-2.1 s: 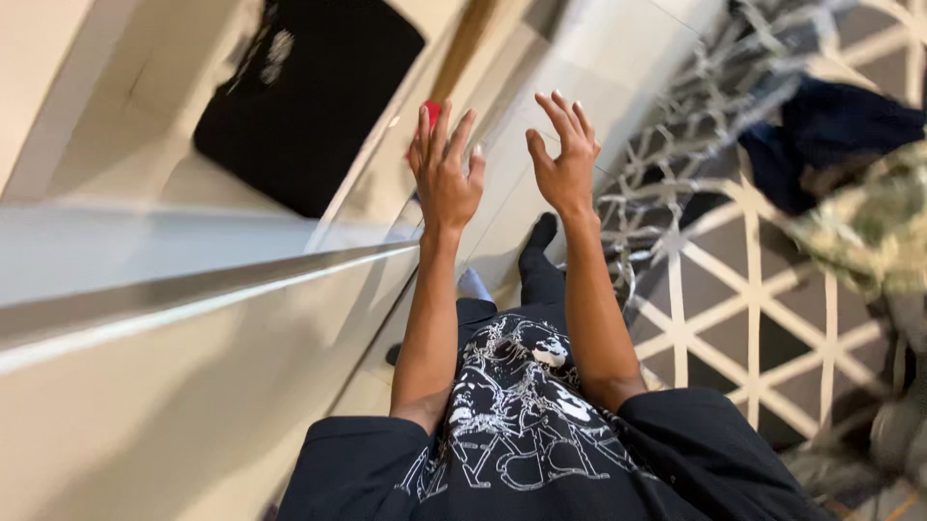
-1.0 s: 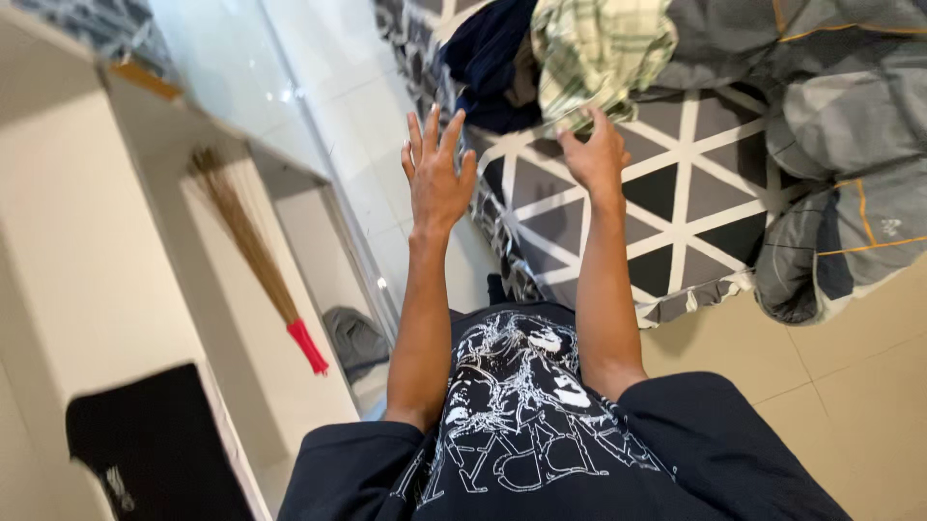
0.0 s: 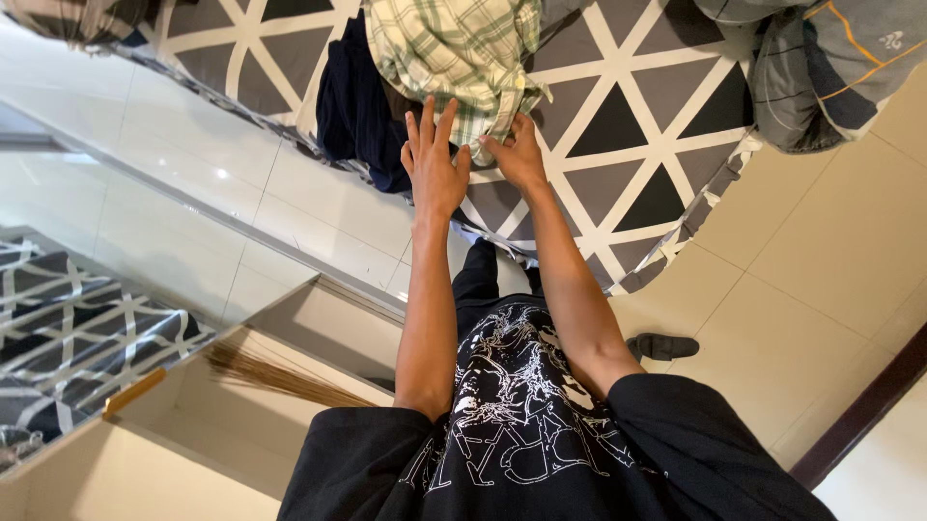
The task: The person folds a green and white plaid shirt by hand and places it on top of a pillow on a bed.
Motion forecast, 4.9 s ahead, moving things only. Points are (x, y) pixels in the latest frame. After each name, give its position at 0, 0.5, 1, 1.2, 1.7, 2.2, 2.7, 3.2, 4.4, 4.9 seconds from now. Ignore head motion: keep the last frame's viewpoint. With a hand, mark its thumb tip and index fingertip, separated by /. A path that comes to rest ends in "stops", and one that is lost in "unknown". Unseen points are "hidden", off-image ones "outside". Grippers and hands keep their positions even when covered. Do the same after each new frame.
green and white plaid shirt: (456, 61) (453, 73) (523, 121) (565, 150) stops
dark brown garment: (398, 104) (398, 104) (398, 104) (398, 104) (458, 44) (408, 174) (502, 363) (574, 347) outside outside
left hand: (464, 151)/(453, 105) (452, 144)/(439, 96) (433, 136)/(416, 102) (439, 133)/(424, 102) (435, 103)/(426, 93) (365, 90)/(346, 64) (400, 176)/(376, 151) (468, 217)/(414, 178) (505, 312)/(471, 261) (504, 304)/(502, 301)
right hand: (480, 135)/(509, 109) (545, 128)/(541, 118) (534, 113)/(569, 73) (479, 135)/(491, 89) (472, 173)/(487, 133) (465, 199)/(491, 81) (494, 173)/(499, 114) (552, 165)/(549, 140) (783, 275)/(752, 269) (746, 393)/(847, 373)

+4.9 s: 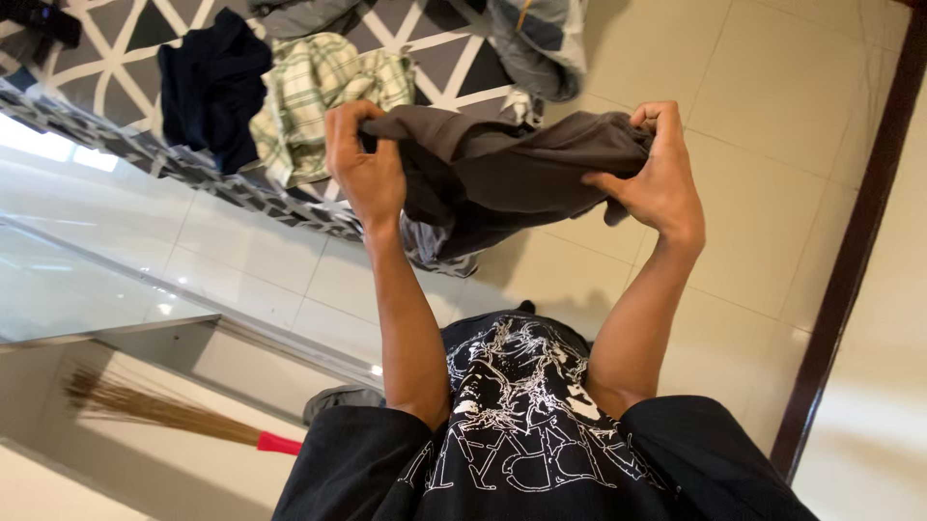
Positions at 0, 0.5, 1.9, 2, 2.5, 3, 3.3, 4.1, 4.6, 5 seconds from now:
green and white plaid shirt: (311, 94) (311, 94) (311, 94) (311, 94) (311, 94) (311, 94) (417, 75) (329, 68) (409, 156) (522, 191)
dark brown garment: (500, 171) (618, 91) (658, 12) (644, 14) (532, 24) (514, 57) (523, 67) (451, 115) stops
left hand: (382, 128)/(376, 118) (480, 36)/(472, 23) outside outside (470, 121)/(444, 115) (449, 144)/(403, 141) (453, 137)/(405, 127) (347, 133)/(326, 133) (362, 200)/(345, 209) (447, 185)/(414, 183)
right hand: (588, 176)/(636, 123) (793, 89)/(807, 51) (621, 34)/outside (594, 3)/outside (547, 25)/outside (513, 125)/(518, 70) (502, 127)/(513, 91) (462, 143)/(426, 85) (473, 156)/(457, 155) (484, 126)/(467, 129)

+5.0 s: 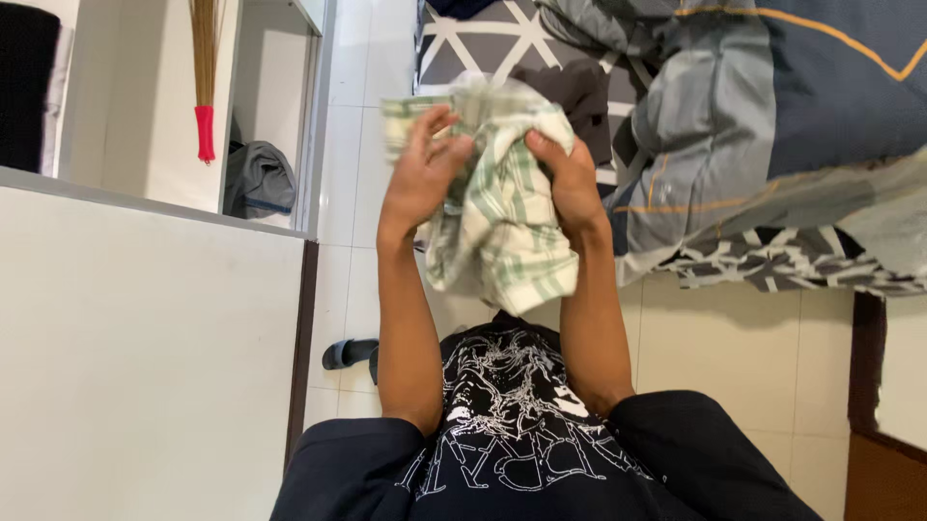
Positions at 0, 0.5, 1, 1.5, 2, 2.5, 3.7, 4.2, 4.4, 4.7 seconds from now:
green and white plaid shirt: (500, 195) (529, 293) (564, 357) (605, 312) (635, 323) (648, 285) (673, 256) (791, 89) outside (858, 45)
left hand: (462, 140)/(444, 108) (482, 273)/(486, 228) (568, 306)/(567, 293) (585, 283)/(593, 280) (511, 260)/(560, 224) (523, 210)/(528, 202) (447, 202)/(446, 178) unknown
right hand: (534, 139)/(522, 126) (586, 300)/(573, 237) (611, 303)/(577, 313) (610, 303)/(654, 261) (784, 276)/(794, 266) (774, 307)/(791, 286) (795, 220)/(786, 226) (889, 156)/(854, 174) outside outside

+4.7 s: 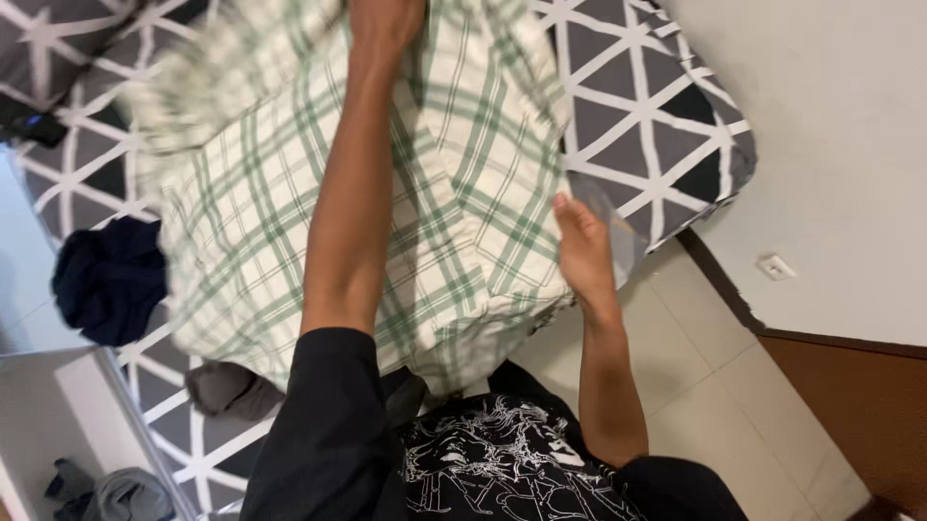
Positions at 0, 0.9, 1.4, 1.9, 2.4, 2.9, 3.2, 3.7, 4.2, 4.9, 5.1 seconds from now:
green and white plaid shirt: (398, 195) (394, 199) (380, 193) (380, 193) (386, 214) (393, 221) (393, 203) (379, 200) (431, 209) stops
left hand: (391, 5)/outside (410, 36)/(388, 0) (347, 158)/(319, 126) (352, 284)/(326, 253) (359, 345)/(321, 325) (333, 337)/(319, 318) (317, 327)/(302, 315) (337, 342)/(320, 328) (340, 245)/(310, 216) (298, 198)/(266, 168) (285, 192)/(259, 163)
right hand: (558, 199)/(539, 201) (557, 195)/(566, 201) (434, 267)/(433, 227) (412, 329)/(405, 269) (420, 287)/(410, 261) (421, 269)/(403, 251) (428, 256)/(398, 240) (417, 279)/(395, 258) (346, 256)/(320, 217) (297, 204)/(275, 165) (282, 197)/(263, 163)

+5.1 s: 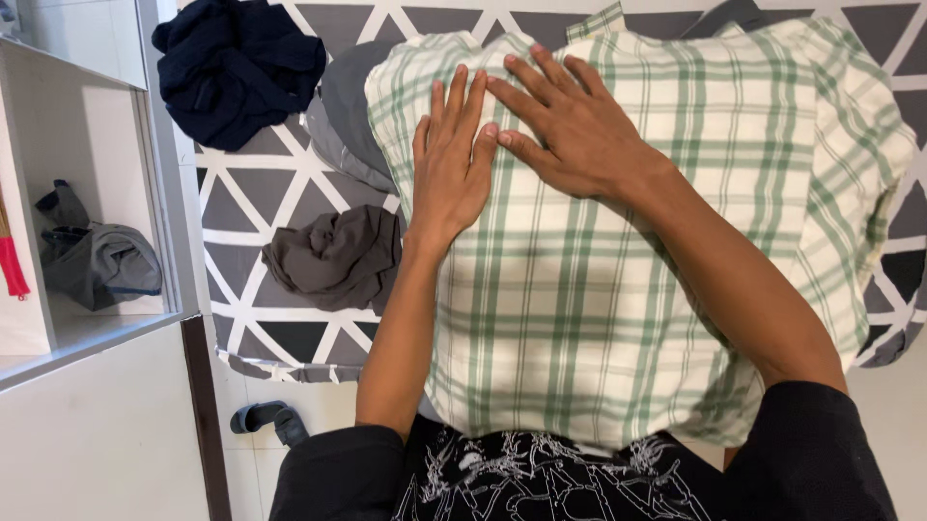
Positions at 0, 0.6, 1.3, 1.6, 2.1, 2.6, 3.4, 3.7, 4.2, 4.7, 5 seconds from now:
green and white plaid shirt: (623, 239) (623, 239) (623, 239) (623, 239) (623, 239) (623, 239) (683, 234) (643, 252) (612, 268) (611, 262) (619, 255)
left hand: (490, 126)/(481, 73) (453, 99)/(466, 72) (454, 112)/(454, 70) (444, 137)/(425, 96) (501, 275)/(487, 213) (526, 330)/(501, 269) (510, 349)/(512, 338) (469, 349)/(474, 351) (458, 352)/(462, 351) (434, 343)/(434, 340) (445, 338)/(444, 334)
right hand: (500, 137)/(491, 80) (493, 134)/(491, 91) (506, 144)/(503, 95) (496, 236)/(492, 176) (508, 295)/(508, 233) (561, 347)/(563, 292) (610, 346)/(608, 335) (624, 329)/(622, 325) (613, 345)/(607, 343) (625, 340)/(614, 342) (605, 334)/(606, 333)

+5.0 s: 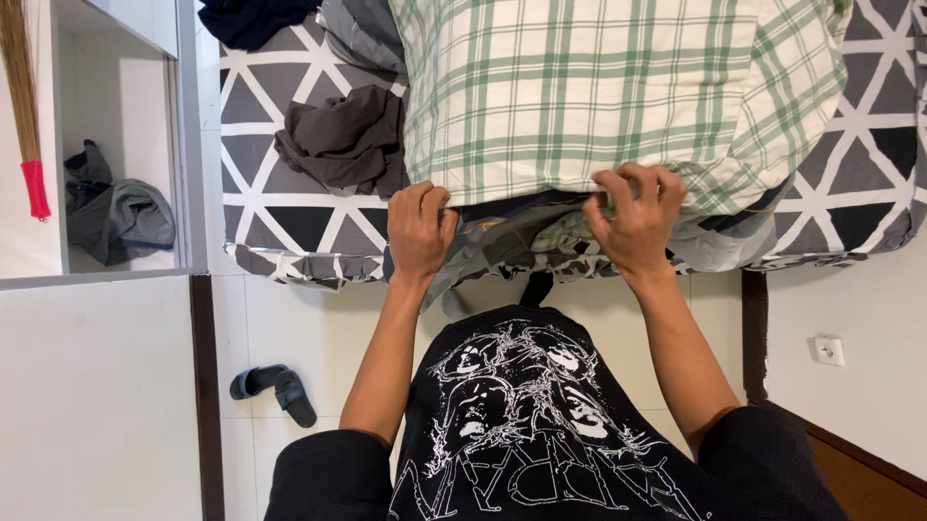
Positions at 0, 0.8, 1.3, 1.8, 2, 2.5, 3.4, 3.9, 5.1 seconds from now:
green and white plaid shirt: (608, 94) (607, 116) (607, 116) (666, 156) (670, 158) (634, 147) (611, 152) (606, 143) (714, 85)
left hand: (446, 205)/(444, 191) (478, 224)/(479, 211) (584, 213)/(561, 188) (599, 226)/(593, 219) (629, 248)/(617, 230) (590, 256)/(580, 243) (573, 270)/(555, 270) (550, 232)/(547, 221) (561, 191)/(570, 182)
right hand: (599, 190)/(599, 179) (613, 208)/(638, 187) (664, 218)/(705, 197) (713, 223)/(711, 211) (663, 260)/(659, 234) (638, 261)/(633, 245) (623, 277)/(628, 259) (664, 235)/(692, 215) (673, 187)/(694, 164)

